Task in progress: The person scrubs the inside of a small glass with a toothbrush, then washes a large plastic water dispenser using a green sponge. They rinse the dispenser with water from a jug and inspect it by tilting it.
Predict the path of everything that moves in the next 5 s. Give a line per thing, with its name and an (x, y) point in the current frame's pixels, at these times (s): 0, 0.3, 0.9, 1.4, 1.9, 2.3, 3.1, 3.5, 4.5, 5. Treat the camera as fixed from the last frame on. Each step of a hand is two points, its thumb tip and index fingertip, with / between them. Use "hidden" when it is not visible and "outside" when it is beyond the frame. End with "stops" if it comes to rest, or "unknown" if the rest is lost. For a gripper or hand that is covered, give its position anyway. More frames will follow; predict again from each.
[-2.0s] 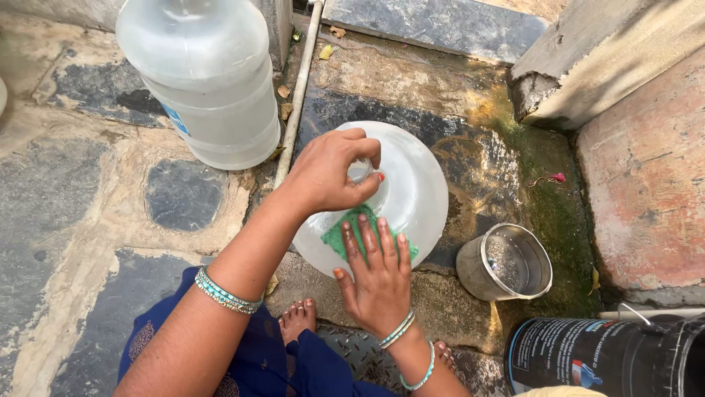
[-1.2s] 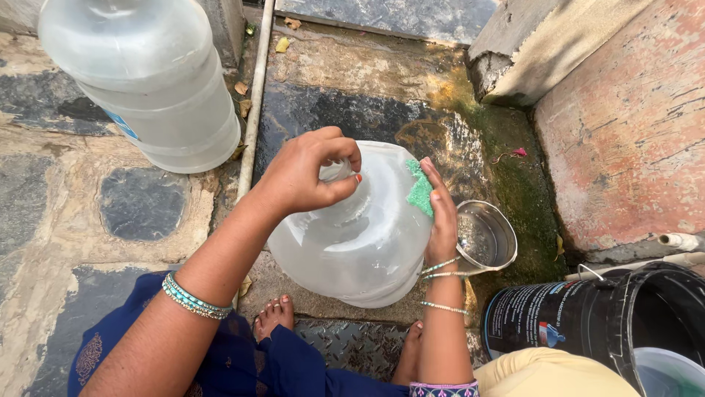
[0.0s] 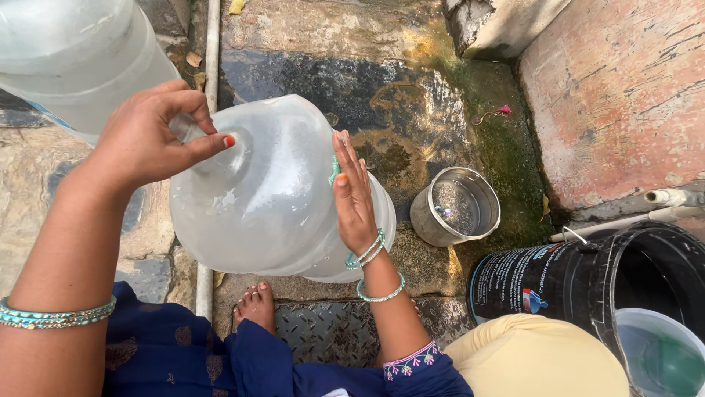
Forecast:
large clear plastic water jug: (281, 193) (279, 190) (276, 183) (272, 175) (272, 177) (289, 179) (284, 179) (287, 165) (294, 177) (297, 161)
green scrub sponge: (335, 171) (385, 182) (392, 214) (331, 183) (378, 244) (406, 209) (393, 188) (309, 221) (332, 110) (287, 171)
left hand: (231, 146)/(201, 136) (213, 135)/(188, 129) (206, 126)/(181, 119) (199, 121)/(175, 119) (203, 112)/(183, 107) (217, 124)/(191, 111) (223, 133)/(189, 110) (229, 117)/(191, 102) (260, 126)/(229, 103) (243, 115)/(212, 99)
right hand: (348, 178)/(343, 143) (381, 176)/(378, 162) (405, 194)/(390, 199) (323, 218)/(335, 174) (418, 217)/(372, 221) (434, 194)/(413, 193) (399, 187)/(398, 173) (291, 258)/(318, 199) (353, 91)/(322, 85) (262, 209)/(269, 159)

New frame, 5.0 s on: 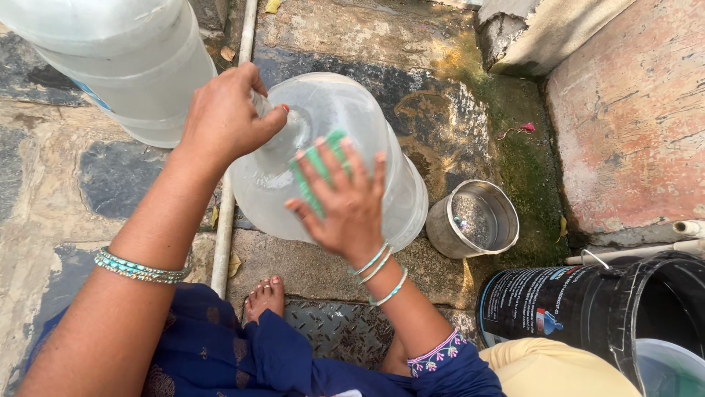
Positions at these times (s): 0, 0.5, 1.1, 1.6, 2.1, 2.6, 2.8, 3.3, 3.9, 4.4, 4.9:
large clear plastic water jug: (328, 160) (322, 164) (317, 171) (311, 170) (314, 168) (310, 175) (306, 172) (308, 177) (318, 179) (319, 178) (321, 185)
green scrub sponge: (319, 169) (425, 192) (428, 199) (420, 226) (341, 182) (423, 222) (400, 236) (413, 201) (389, 173) (329, 218) (368, 162)
left hand: (282, 111)/(254, 93) (261, 113)/(237, 96) (256, 116)/(236, 100) (234, 106)/(201, 96) (246, 110)/(206, 91) (237, 116)/(209, 104) (232, 108)/(202, 105) (241, 128)/(192, 97) (255, 140)/(227, 113) (277, 123)/(246, 113) (287, 129)/(267, 116)
right hand: (292, 203)/(303, 155) (431, 192)/(431, 180) (423, 187)/(419, 191) (442, 207)/(416, 206) (340, 221)/(350, 172) (446, 206)/(422, 209) (441, 225)/(405, 217) (438, 203)/(420, 182) (401, 174)/(394, 149) (294, 270)/(326, 200) (379, 193)/(374, 144)

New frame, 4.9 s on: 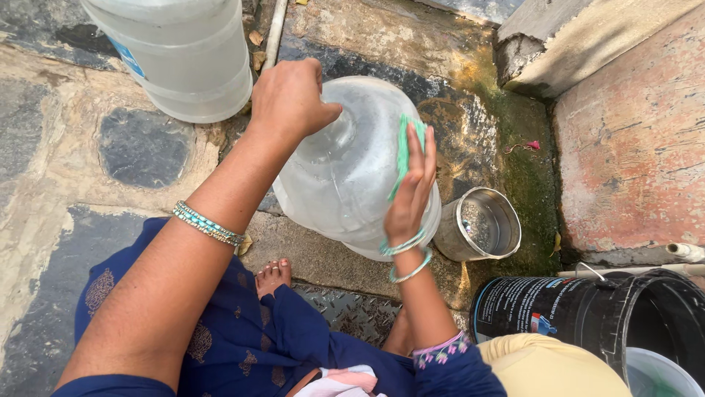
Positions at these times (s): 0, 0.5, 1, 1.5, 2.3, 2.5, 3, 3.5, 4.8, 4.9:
large clear plastic water jug: (355, 168) (353, 164) (361, 155) (350, 159) (356, 159) (359, 157) (355, 160) (350, 157) (345, 157) (343, 161)
green scrub sponge: (407, 149) (399, 116) (330, 165) (424, 176) (436, 188) (439, 192) (431, 231) (395, 171) (424, 237) (427, 235)
left hand: (330, 110)/(313, 95) (357, 120)/(344, 94) (350, 111)/(336, 95) (329, 117)/(318, 97) (299, 123)/(291, 96) (310, 119)/(301, 93) (306, 110)/(285, 91) (305, 105)/(280, 88) (296, 101)/(269, 88) (292, 101)/(263, 92)
right hand: (417, 177)/(411, 133) (391, 125)/(384, 108) (309, 208)/(311, 164) (431, 183)/(434, 159) (442, 190)/(437, 175) (449, 194)/(443, 181) (444, 211)/(427, 208) (391, 201)/(400, 164) (432, 220)/(418, 215) (435, 220)/(423, 217)

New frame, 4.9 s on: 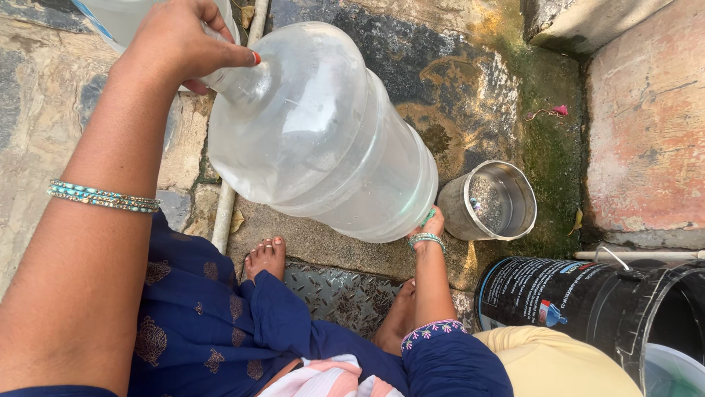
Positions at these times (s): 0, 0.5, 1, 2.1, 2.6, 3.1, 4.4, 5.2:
large clear plastic water jug: (321, 136) (315, 131) (313, 137) (327, 139) (347, 145) (336, 151) (328, 149) (336, 139)
green scrub sponge: (426, 215) (402, 174) (414, 172) (374, 139) (344, 137) (284, 179) (426, 156) (395, 145)
left hand: (254, 64)/(219, 54) (248, 56)/(208, 34) (261, 65)/(226, 40) (301, 71)/(279, 44) (329, 64)/(309, 50) (332, 73)/(320, 54) (301, 70)/(291, 55) (277, 67)/(268, 50)
right hand: (435, 199)/(423, 195) (406, 179)/(407, 155) (422, 165)/(428, 147) (365, 149)/(385, 106) (281, 178)/(319, 131) (320, 219)/(265, 199) (429, 170)/(437, 141) (371, 187)/(397, 142)

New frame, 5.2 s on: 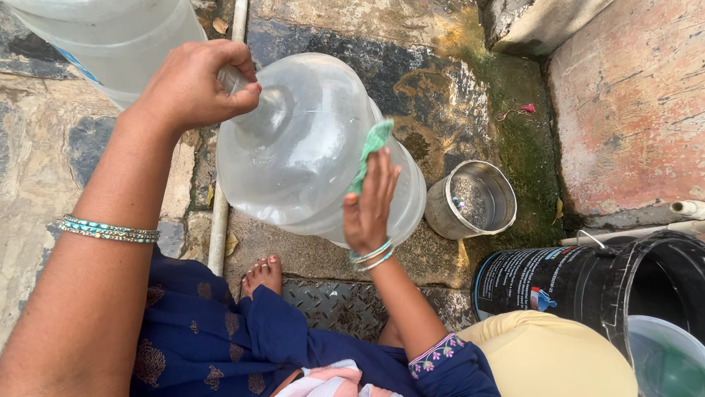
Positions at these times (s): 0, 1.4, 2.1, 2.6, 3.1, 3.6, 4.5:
large clear plastic water jug: (317, 152) (316, 162) (317, 145) (313, 145) (310, 146) stops
green scrub sponge: (372, 152) (418, 174) (367, 179) (426, 185) (411, 219) (417, 171) (417, 173)
right hand: (354, 193)/(375, 150) (439, 166)/(423, 169) (341, 231)/(370, 192) (448, 194)/(436, 181) (457, 209)/(415, 195) (422, 179)/(419, 166) (410, 189)/(417, 168)

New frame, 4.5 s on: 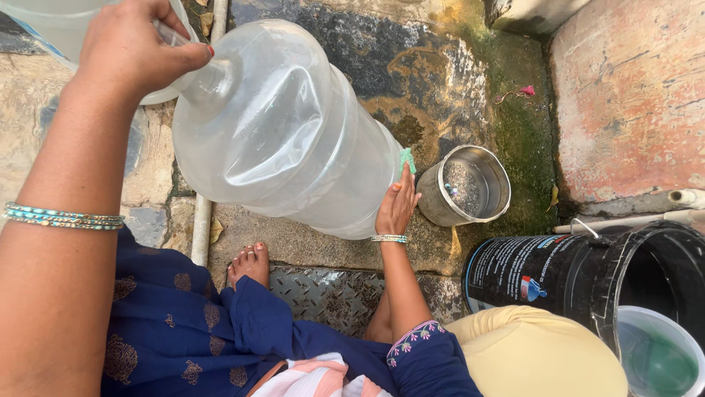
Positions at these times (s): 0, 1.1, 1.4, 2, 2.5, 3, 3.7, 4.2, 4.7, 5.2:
large clear plastic water jug: (286, 132) (294, 130) (294, 129) (307, 142) (306, 155) (303, 133) (296, 126) (295, 130) (292, 130) (283, 131)
green scrub sponge: (407, 162) (348, 134) (340, 133) (280, 185) (320, 49) (281, 200) (380, 140) (413, 160) (400, 209) (396, 161)
left hand: (206, 57)/(177, 41) (257, 63)/(230, 46) (262, 69)/(237, 47) (271, 68)/(250, 54) (282, 93)/(271, 74) (256, 65)/(242, 58) (246, 63)/(237, 54) (230, 74)/(220, 64) (217, 52)/(207, 35) (201, 53)/(186, 43)
right hand: (398, 179)/(407, 156) (329, 178)/(344, 141) (315, 169)/(338, 120) (240, 233)/(250, 182) (328, 55)/(321, 38) (256, 222)/(265, 191) (393, 187)/(392, 136) (429, 165)/(421, 155) (449, 201)/(406, 193) (411, 171)/(402, 146)

